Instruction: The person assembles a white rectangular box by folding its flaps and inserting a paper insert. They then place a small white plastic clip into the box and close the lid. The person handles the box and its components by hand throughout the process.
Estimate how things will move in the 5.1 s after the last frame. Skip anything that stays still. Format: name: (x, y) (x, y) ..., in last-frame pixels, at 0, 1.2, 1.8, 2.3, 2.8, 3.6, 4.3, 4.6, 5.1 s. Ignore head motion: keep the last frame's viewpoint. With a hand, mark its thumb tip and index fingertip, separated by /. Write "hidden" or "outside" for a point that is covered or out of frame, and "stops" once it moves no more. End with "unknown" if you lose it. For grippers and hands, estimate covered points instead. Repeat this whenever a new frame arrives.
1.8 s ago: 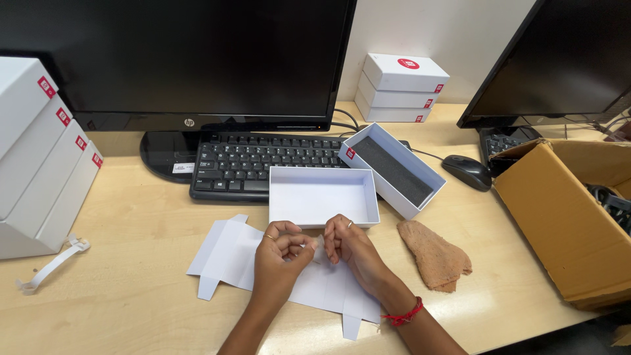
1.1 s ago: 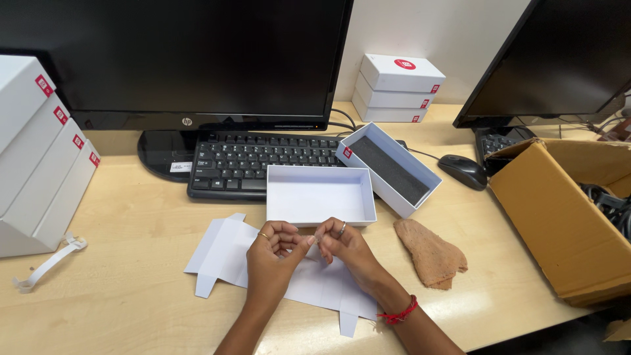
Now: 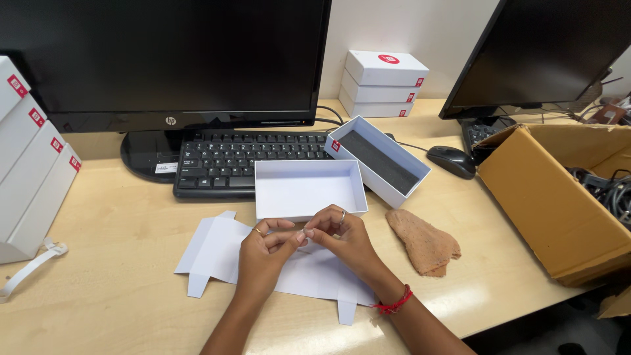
left hand: (302, 236)/(292, 228) (296, 234)/(284, 221) (299, 239)/(294, 225) (302, 240)/(304, 236) (302, 237)/(300, 243) (312, 247)/(306, 234) (302, 241)/(309, 244) (282, 235)/(286, 233) (13, 269)/(35, 251)
right hand: (308, 233)/(309, 230) (302, 257)/(303, 232) (309, 236)/(307, 229) (308, 243)/(313, 235) (311, 240)/(312, 233) (310, 243)/(310, 234) (308, 246)/(293, 231) (308, 243)/(302, 219) (319, 230)/(311, 215)

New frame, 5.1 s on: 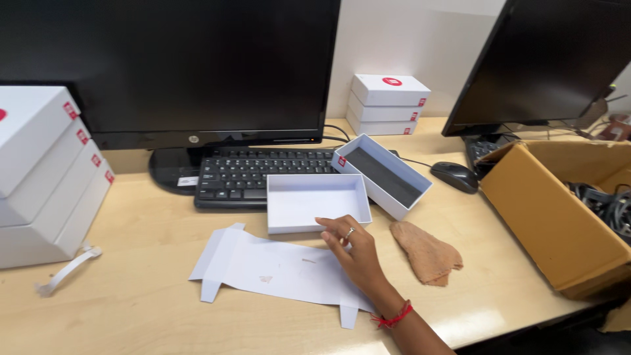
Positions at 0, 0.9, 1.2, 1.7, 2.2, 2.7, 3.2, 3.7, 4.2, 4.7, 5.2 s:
tan cleaning cloth: (428, 253) (428, 253) (408, 241) (378, 241) (346, 241) (363, 221) (339, 244) (364, 225) (362, 226) (366, 255) (370, 249)
white plastic strap clip: (69, 268) (226, 235) (357, 250) (358, 253) (347, 253) (344, 252) (348, 252) (352, 251) (344, 240) stops
left hand: (66, 256)/(81, 243) (214, 237)/(217, 233) (359, 257)/(355, 239) (354, 272)/(340, 248) (336, 251)/(331, 251) (333, 249)/(324, 252) (332, 242)/(329, 246) (329, 243)/(325, 251) (321, 236)/(316, 247) (325, 237)/(322, 241) (326, 237)/(323, 244)
right hand: (324, 234)/(318, 219) (347, 230)/(342, 216) (408, 258)/(398, 241) (382, 249)/(375, 230) (362, 258)/(354, 243) (366, 237)/(355, 218) (340, 244)/(349, 249) (388, 221)/(374, 237) (377, 224)/(366, 235) (364, 242)/(361, 232) (369, 236)/(371, 228)

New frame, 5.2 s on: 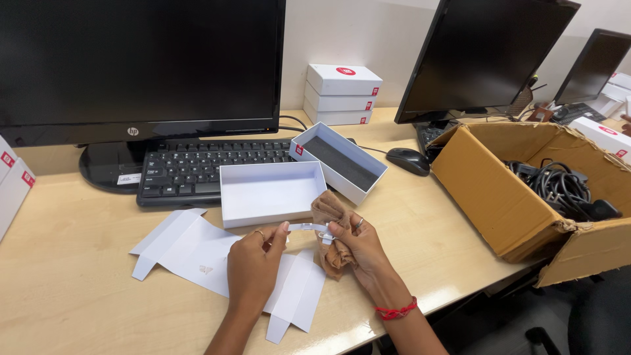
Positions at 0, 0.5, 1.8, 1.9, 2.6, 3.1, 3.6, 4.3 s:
white rectangular box tray: (273, 193) (273, 193) (274, 193) (276, 195) (284, 217) (266, 217) (257, 222) (268, 209)
tan cleaning cloth: (332, 237) (342, 224) (434, 223) (428, 214) (286, 245) (223, 243) (272, 228) (268, 233)
white plastic strap clip: (309, 228) (298, 217) (393, 256) stops
left hand: (286, 227)/(284, 235) (279, 222)/(279, 234) (246, 223)/(218, 204) (249, 222)/(221, 202) (247, 219)/(228, 202) (208, 210)/(216, 216) (211, 211)/(211, 210) (220, 212)/(208, 204)
right hand: (330, 223)/(332, 215) (353, 210)/(341, 201) (426, 219)/(440, 201) (418, 205)/(430, 190) (302, 248)/(278, 238) (219, 239)/(220, 236) (277, 233)/(284, 229) (285, 244)/(279, 230)

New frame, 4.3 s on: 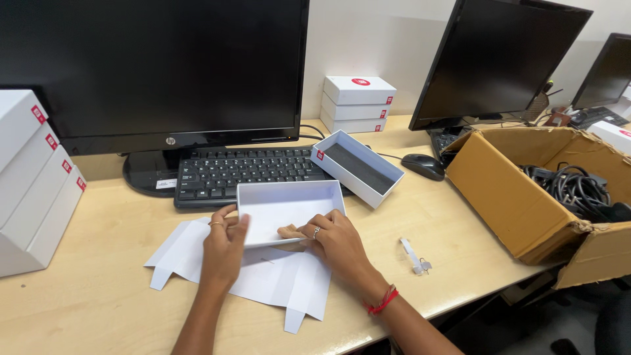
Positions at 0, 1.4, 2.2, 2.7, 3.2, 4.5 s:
white rectangular box tray: (291, 212) (263, 199) (296, 208) (313, 219) (297, 228) (307, 229)
tan cleaning cloth: (291, 235) (281, 245) (279, 244) (335, 239) (326, 203) (281, 251)
left hand: (247, 215)/(235, 209) (262, 223)/(242, 202) (273, 229)/(258, 207) (291, 257)/(279, 211) (258, 224)/(252, 208) (264, 229)/(260, 215)
right hand: (306, 246)/(300, 232) (296, 259)/(284, 245) (287, 263)/(287, 256) (353, 251)/(352, 244) (331, 217)/(331, 203) (281, 233)/(271, 229)

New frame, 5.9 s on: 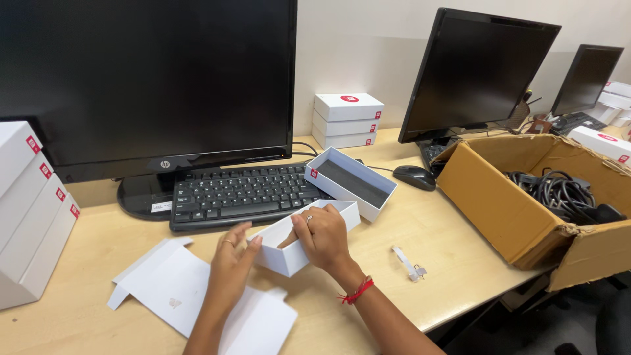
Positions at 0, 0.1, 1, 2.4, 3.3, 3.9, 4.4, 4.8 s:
white rectangular box tray: (301, 237) (302, 237) (281, 254) (265, 239) (268, 239) (287, 253) (292, 241) (276, 243)
tan cleaning cloth: (290, 237) (290, 235) (295, 220) (304, 243) (309, 250) (359, 261) (368, 267) (362, 289)
left hand: (257, 235)/(250, 223) (257, 240)/(255, 222) (229, 233)/(251, 252) (203, 236)/(234, 235) (201, 237)/(235, 237) (209, 234)/(234, 246) (229, 230)/(233, 233) (233, 233)/(228, 240)
right hand: (294, 218)/(295, 240) (293, 213)/(299, 235) (292, 213)/(287, 205) (294, 201)/(292, 172) (315, 207)/(315, 191) (340, 215)/(330, 215) (336, 233)/(340, 226) (322, 265)/(328, 244)

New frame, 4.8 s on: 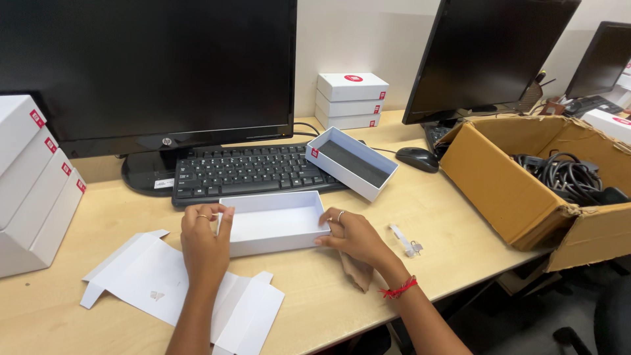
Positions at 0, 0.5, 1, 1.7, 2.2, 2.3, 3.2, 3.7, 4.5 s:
white rectangular box tray: (274, 223) (272, 237) stops
white paper insert with flaps: (179, 293) (198, 293) (189, 294) (204, 233) (254, 205) (267, 203) (272, 222) (273, 222) (279, 222)
tan cleaning cloth: (356, 268) (383, 249) stops
left hand: (231, 211)/(226, 217) (160, 261)/(125, 245) (142, 276)/(111, 269) (128, 240)/(122, 243) (205, 224)/(188, 228) (224, 215)/(210, 213) (254, 223)/(225, 200) (246, 224)/(228, 204) (253, 226)/(229, 206)
right hand: (318, 244)/(325, 224) (322, 253)/(316, 219) (261, 346)/(239, 299) (249, 280)/(291, 230) (304, 216)/(319, 187) (314, 210)/(334, 182) (310, 214)/(319, 195) (312, 213)/(319, 200) (334, 212)/(331, 200)

